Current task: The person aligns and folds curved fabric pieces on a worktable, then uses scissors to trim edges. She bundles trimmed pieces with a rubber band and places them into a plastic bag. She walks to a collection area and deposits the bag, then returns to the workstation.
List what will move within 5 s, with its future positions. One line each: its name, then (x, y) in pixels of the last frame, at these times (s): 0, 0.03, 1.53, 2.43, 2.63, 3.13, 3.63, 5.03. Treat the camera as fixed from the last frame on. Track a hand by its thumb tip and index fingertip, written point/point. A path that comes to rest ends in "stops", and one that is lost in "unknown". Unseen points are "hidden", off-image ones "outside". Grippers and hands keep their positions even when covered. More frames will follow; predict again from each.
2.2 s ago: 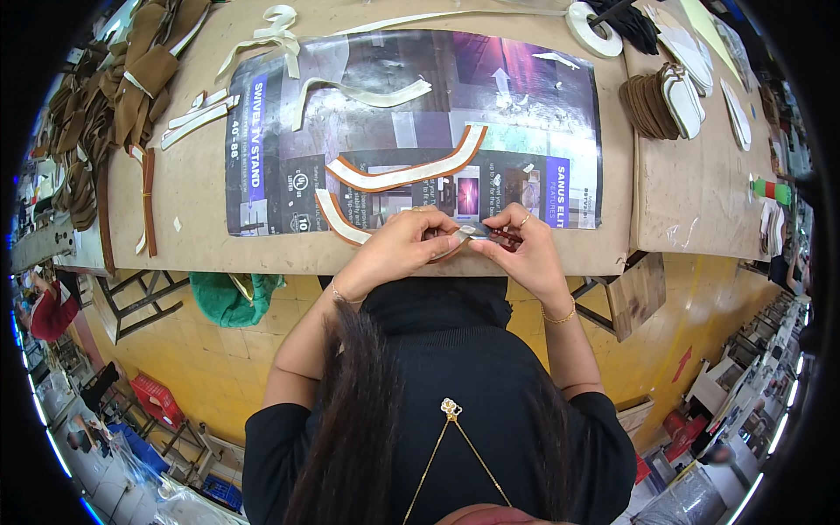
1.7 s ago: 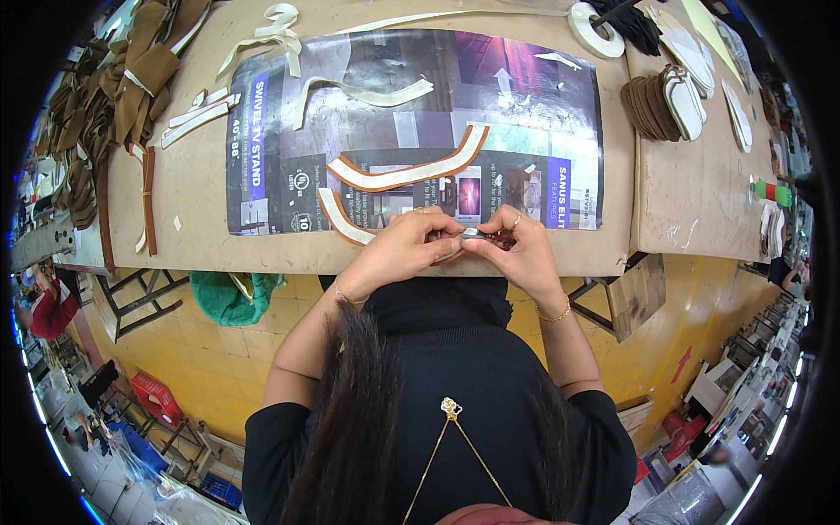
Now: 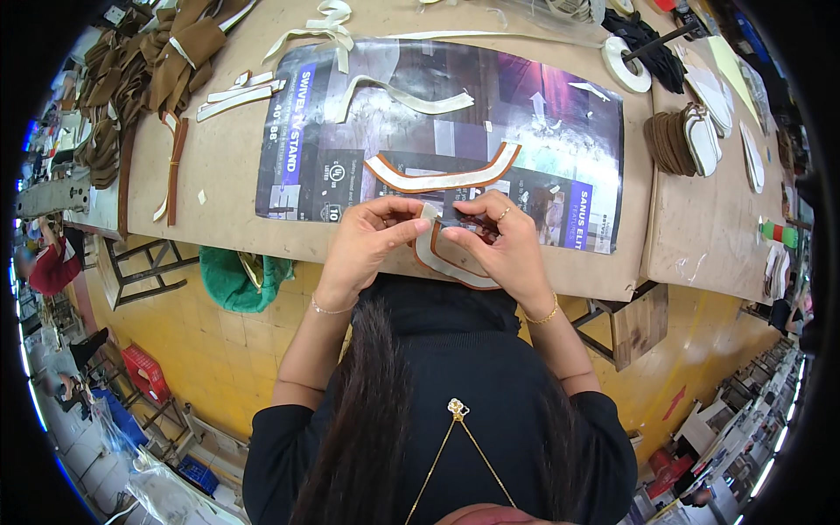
curved brown and white fabric piece: (453, 272) (453, 271) (408, 174) (407, 190) (386, 177) (322, 102) (293, 132) (207, 111)
curved brown and white fabric piece: (444, 181) (444, 181) (412, 182) hidden hidden hidden hidden hidden
red-handled scissors: (470, 224) (470, 224) (543, 198) stops
left hand: (419, 223)/(422, 205) (421, 224)/(424, 206) (364, 155)/(355, 138) (285, 77)/(278, 76) (291, 70)/(283, 74) (257, 84)/(260, 74) (236, 107)/(246, 99) (180, 130)/(186, 129)
right hand: (449, 234)/(461, 210) (446, 234)/(459, 210) (451, 175)/(450, 158) (433, 205)/(438, 201) (413, 207)/(420, 196) (340, 114)/(348, 107) (310, 144)/(320, 135) (204, 123)/(214, 129)

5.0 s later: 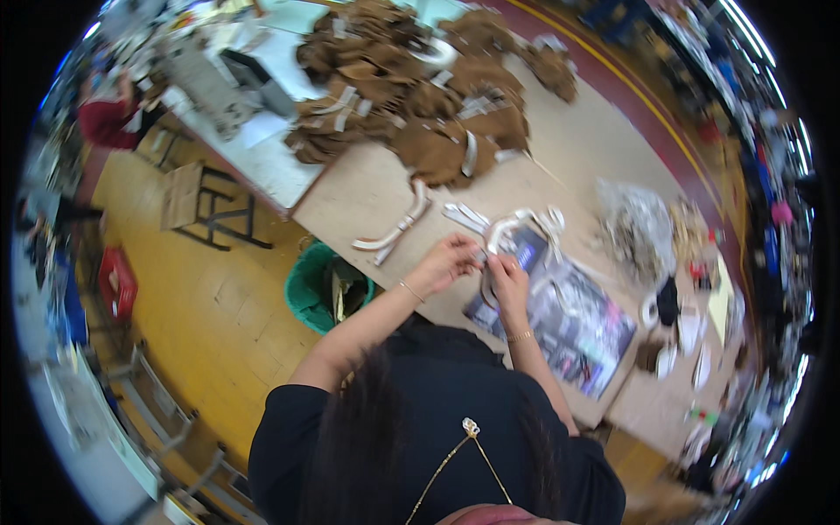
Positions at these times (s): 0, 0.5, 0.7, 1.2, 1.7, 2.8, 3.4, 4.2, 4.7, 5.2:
curved brown and white fabric piece: (493, 249) (505, 255) (528, 259) (528, 268) (532, 268) (496, 254) (471, 263) (454, 297) (452, 271) (476, 273)
bunch of straight white and brown strips: (466, 219) (466, 219) (466, 219) (486, 235) (477, 250) (507, 225) (482, 237) (456, 268) (452, 242) (478, 246)
bent cream tape strip: (556, 297) (556, 297) (556, 297) (556, 297) (556, 297) (556, 297) (556, 297) (535, 230) (543, 247) hidden
looped cream tape strip: (545, 223) (545, 223) (545, 223) (545, 223) (545, 223) (545, 223) (545, 223) (544, 219) (543, 245) hidden
left hand: (473, 245)/(471, 243) (478, 247)/(480, 244) (481, 237)/(480, 235) (474, 233)/(479, 218) (464, 250)/(467, 245) (489, 248)/(496, 258) (473, 262)/(475, 268) (455, 291)/(458, 294) (455, 269)/(454, 272) (481, 268)/(481, 271)
right hand: (492, 259)/(487, 261) (503, 265)/(501, 261) (526, 270)/(532, 263) (526, 280)/(534, 270) (528, 280)/(544, 266) (495, 264)/(508, 255) (507, 300)/(508, 287) (535, 244)/(542, 236) (550, 245)/(550, 239) (647, 259)/(652, 251)

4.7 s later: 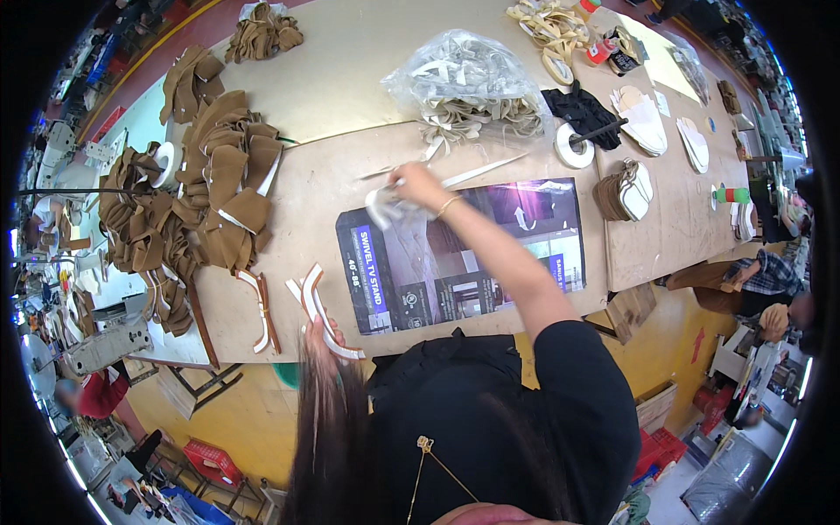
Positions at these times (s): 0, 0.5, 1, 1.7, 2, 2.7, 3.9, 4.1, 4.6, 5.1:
curved brown and white fabric piece: (319, 315) (332, 304) (400, 101) (340, 58) (338, 74) (314, 126) (332, 398) (277, 406) (257, 405) (300, 380)
bunch of straight white and brown strips: (298, 295) (313, 282) (373, 84) (327, 66) (302, 57) (278, 110) (245, 339) (247, 371) (236, 354) (292, 329)
clear plastic bag of tape strips: (469, 89) (463, 83) (474, 85) (452, 63) (455, 74) stops
left hand: (316, 315)/(325, 311) (329, 301)/(338, 295) (387, 101)/(395, 97) (315, 58)/(333, 57) (314, 71)/(330, 71) (305, 141)/(312, 138) (327, 361)/(352, 354) (279, 377)/(293, 370) (281, 388)/(284, 376) (304, 349)/(314, 350)
right hand: (397, 189)/(394, 183) (520, 99)/(519, 86) (465, 111)/(497, 88) (462, 63)/(454, 51) (522, 15)/(521, 15) (505, 35)/(506, 35) (426, 478)/(373, 468) (380, 442)/(325, 401) (324, 330)/(306, 318) (338, 434)/(301, 411)

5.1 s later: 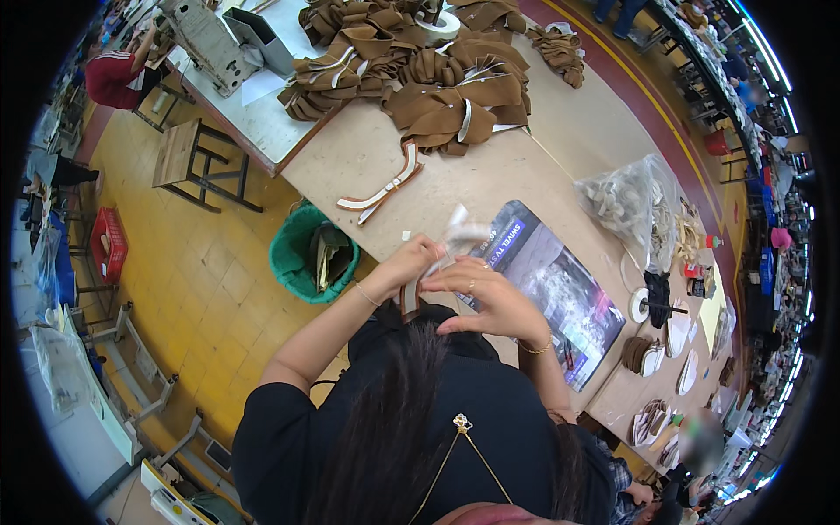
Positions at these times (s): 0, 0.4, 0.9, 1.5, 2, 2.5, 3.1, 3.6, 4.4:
curved brown and white fabric piece: (430, 262) (435, 220) (386, 277) (380, 185) (389, 180) stops
bunch of straight white and brown strips: (455, 223) (423, 178) hidden hidden hidden hidden hidden hidden hidden
clear plastic bag of tape strips: (633, 207) (633, 207) (633, 207) (633, 207) (628, 202) (650, 183) (430, 188) (341, 273) (236, 397)
thin rubber band: hidden (473, 237) (424, 273) hidden hidden hidden hidden hidden hidden
left hand: (443, 246)/(437, 255) (429, 223)/(433, 223) (415, 267)/(408, 267) (380, 198)/(363, 173) (561, 188)/(548, 156) (662, 139)/(668, 146) (518, 147)/(503, 97) (247, 227)/(256, 221) (192, 410)/(194, 404)
right hand: (444, 333)/(430, 284) (535, 231)/(516, 217) (422, 288)/(424, 257) (503, 286)/(506, 275) (644, 260)/(657, 274) (702, 212)/(694, 206) (543, 100)/(512, 69) (586, 292)/(598, 269) (615, 221)/(636, 196)

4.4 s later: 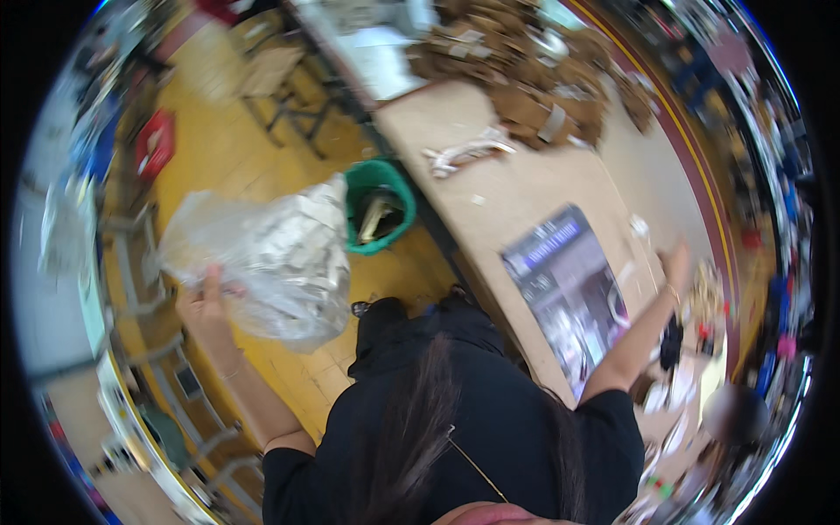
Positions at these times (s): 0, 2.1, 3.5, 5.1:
clear plastic bag of tape strips: (276, 262) outside outside outside
left hand: (213, 262)/(218, 260) outside outside outside
right hand: (654, 252)/(676, 234) outside outside outside

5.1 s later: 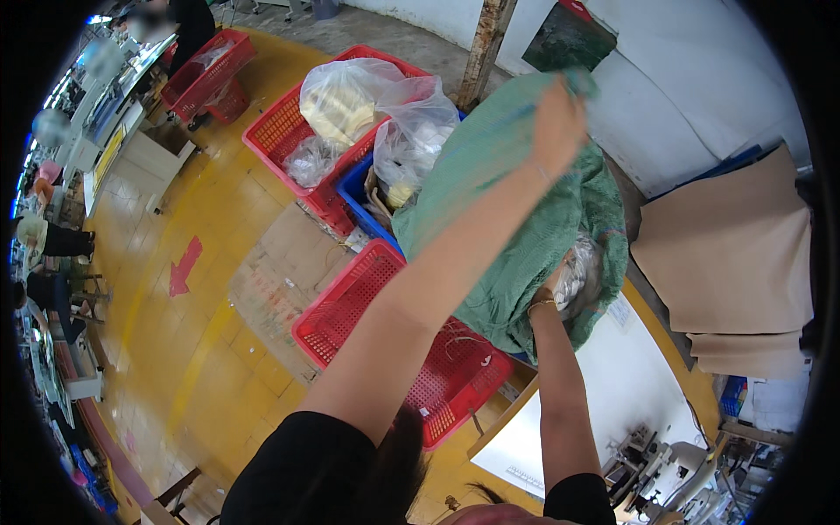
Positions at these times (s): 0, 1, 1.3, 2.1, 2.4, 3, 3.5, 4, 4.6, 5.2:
clear plastic bag of tape strips: (577, 273) (568, 328) (568, 328) hidden hidden hidden hidden hidden hidden hidden
green woven sack: (512, 217) (530, 233) (530, 233) hidden hidden hidden hidden hidden hidden hidden
left hand: (589, 118)/(573, 101) (519, 324)/(520, 286) (468, 426)/(472, 405) outside outside outside outside outside outside outside
right hand: (553, 247)/(543, 231) (453, 507)/(459, 495) outside outside outside outside outside outside outside outside

